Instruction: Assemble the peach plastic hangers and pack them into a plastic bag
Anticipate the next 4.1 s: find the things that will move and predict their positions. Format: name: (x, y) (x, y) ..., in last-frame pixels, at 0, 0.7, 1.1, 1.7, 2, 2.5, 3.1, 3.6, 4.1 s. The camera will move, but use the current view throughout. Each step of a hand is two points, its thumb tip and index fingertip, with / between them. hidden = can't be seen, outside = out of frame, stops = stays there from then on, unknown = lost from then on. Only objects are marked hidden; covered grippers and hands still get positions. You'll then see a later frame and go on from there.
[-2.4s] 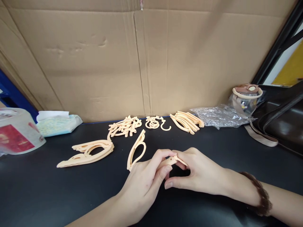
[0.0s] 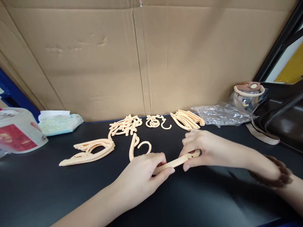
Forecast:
peach folding hanger: (154, 165) (161, 163) (157, 161) (173, 145) (176, 147) (165, 142) (164, 148) (163, 150) (165, 151)
left hand: (171, 168)/(161, 177) (173, 173)/(176, 170) (169, 166)/(168, 164) (153, 154)/(154, 141) (154, 151)/(160, 147) (153, 146)/(149, 140) (160, 149)/(160, 150) (156, 144)/(149, 130) (160, 162)/(165, 141)
right hand: (184, 170)/(184, 163) (186, 128)/(185, 128) (181, 156)/(175, 144) (191, 124)/(196, 128) (186, 124)/(185, 126) (177, 146)/(177, 147) (176, 150)/(174, 152) (175, 151)/(169, 143) (175, 149)/(167, 141)

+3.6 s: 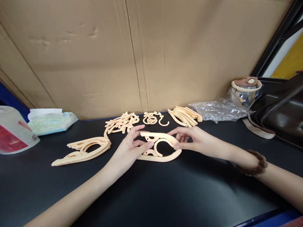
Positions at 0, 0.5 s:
left hand: (153, 142)/(146, 127) (157, 159)/(163, 138)

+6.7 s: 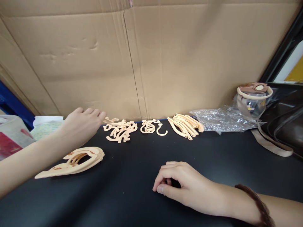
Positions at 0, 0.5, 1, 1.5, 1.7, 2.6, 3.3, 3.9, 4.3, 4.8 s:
peach S-shaped hanger clip: (105, 119) (150, 167) (161, 174) (161, 174) (161, 174) (159, 197) (151, 190) stops
peach S-shaped hanger clip: hidden (160, 168) (165, 183) (165, 183) (165, 183) (163, 212) stops
peach hanger hook: (160, 130) (160, 130) (161, 129) (160, 160) (159, 161) (162, 178) (151, 184) stops
curved peach hanger arm: hidden hidden hidden hidden hidden hidden (143, 160) (149, 159) (146, 158) (145, 158)
curved peach hanger arm: hidden hidden hidden hidden hidden (201, 123) (163, 158) (170, 150) (167, 150) (163, 156)
left hand: (99, 120)/(101, 125) (141, 164)/(139, 172) (156, 140)/(164, 134) (167, 173)/(169, 162) (163, 200)/(167, 163) (167, 210)/(167, 195) (140, 160)/(142, 150) (139, 156)/(139, 153) (136, 152)/(136, 156) (136, 152)/(136, 156)
right hand: (157, 188)/(154, 193) (163, 160)/(160, 165) (178, 138)/(176, 135) (194, 122)/(195, 124) (192, 122)/(196, 120) (192, 122)/(195, 120) (158, 163)/(162, 165) (164, 149)/(164, 151) (166, 151)/(162, 150) (165, 158)/(159, 156)

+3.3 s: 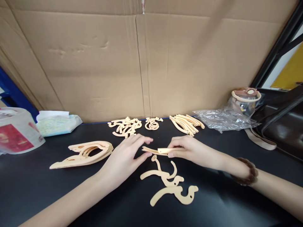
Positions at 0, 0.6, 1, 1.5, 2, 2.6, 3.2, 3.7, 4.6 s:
curved peach hanger arm: (152, 151) (158, 151) (156, 150) (155, 150) (157, 154) (158, 152) (159, 154) (159, 152) (158, 151)
curved peach hanger arm: (170, 150) (176, 144) (173, 144) (171, 149) (164, 152) (162, 147) (160, 144) stops
left hand: (151, 151)/(152, 143) (150, 147)/(148, 146) (147, 144)/(145, 149) (147, 144)/(146, 148) (153, 151)/(153, 154) (152, 152)/(147, 153) (150, 152)/(143, 152) (149, 150)/(143, 152) (146, 149)/(143, 149)
right hand: (167, 154)/(170, 157) (171, 143)/(169, 145) (173, 144)/(168, 144) (173, 150)/(166, 149) (168, 154)/(165, 153) (170, 151)/(166, 144) (173, 149)/(176, 154) (174, 152)/(173, 152) (175, 155)/(173, 153)

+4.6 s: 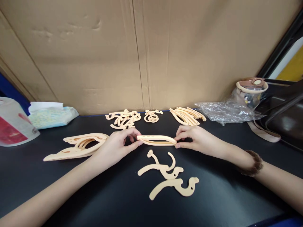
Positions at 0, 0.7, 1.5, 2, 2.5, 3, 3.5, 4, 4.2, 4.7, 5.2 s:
curved peach hanger arm: (157, 143) (156, 143) (158, 144) (156, 140) (157, 137) (144, 126) (122, 154) (133, 157) (130, 151) (139, 137) (141, 142)
curved peach hanger arm: (157, 137) (158, 143) (159, 137) (158, 132) (158, 128) (192, 86) (202, 130) (191, 141) (187, 132) (180, 133) (178, 141)
left hand: (144, 141)/(141, 142) (144, 142)/(142, 140) (145, 141)/(141, 144) (143, 135)/(139, 141) (143, 133)/(139, 137) (128, 117)/(127, 119) (140, 126)/(142, 127) (145, 142)/(148, 134) (146, 139)/(149, 133) (145, 136)/(148, 137) (149, 142)/(150, 141)
right hand: (175, 147)/(173, 145) (176, 147)/(172, 142) (176, 143)/(176, 144) (174, 141)/(177, 140) (176, 134)/(178, 137) (201, 103)/(200, 107) (198, 107)/(196, 119) (177, 136)/(178, 141) (178, 129)/(177, 140) (177, 131)/(177, 136) (175, 144)/(170, 142)

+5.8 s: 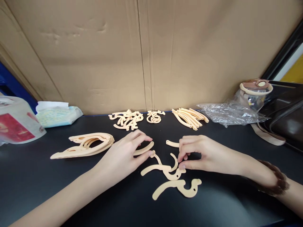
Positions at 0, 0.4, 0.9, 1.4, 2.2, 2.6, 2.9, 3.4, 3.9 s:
peach S-shaped hanger clip: (163, 169) (161, 166) (162, 169) (161, 176) stops
peach hanger hook: (164, 164) (164, 164) (164, 164) (165, 161) (178, 143) (191, 129) (184, 135) (180, 139) (173, 146)
curved peach hanger arm: (140, 151) (132, 148) (132, 148) (132, 148) (132, 148) (138, 147) (147, 155) (151, 159) (143, 160)
left hand: (153, 151)/(152, 144) (155, 165)/(152, 168) (154, 162)/(152, 166) (153, 156)/(157, 151) (164, 158)/(164, 155) (150, 144)/(149, 144) (157, 153)/(156, 154) (160, 162)/(161, 166) (156, 172)/(164, 179)
right hand: (180, 168)/(181, 168) (177, 156)/(178, 158) (178, 155)/(172, 151) (177, 157)/(174, 162) (167, 153)/(167, 161) (180, 136)/(185, 140) (175, 144)/(177, 145) (174, 151)/(173, 152) (171, 161)/(174, 162)

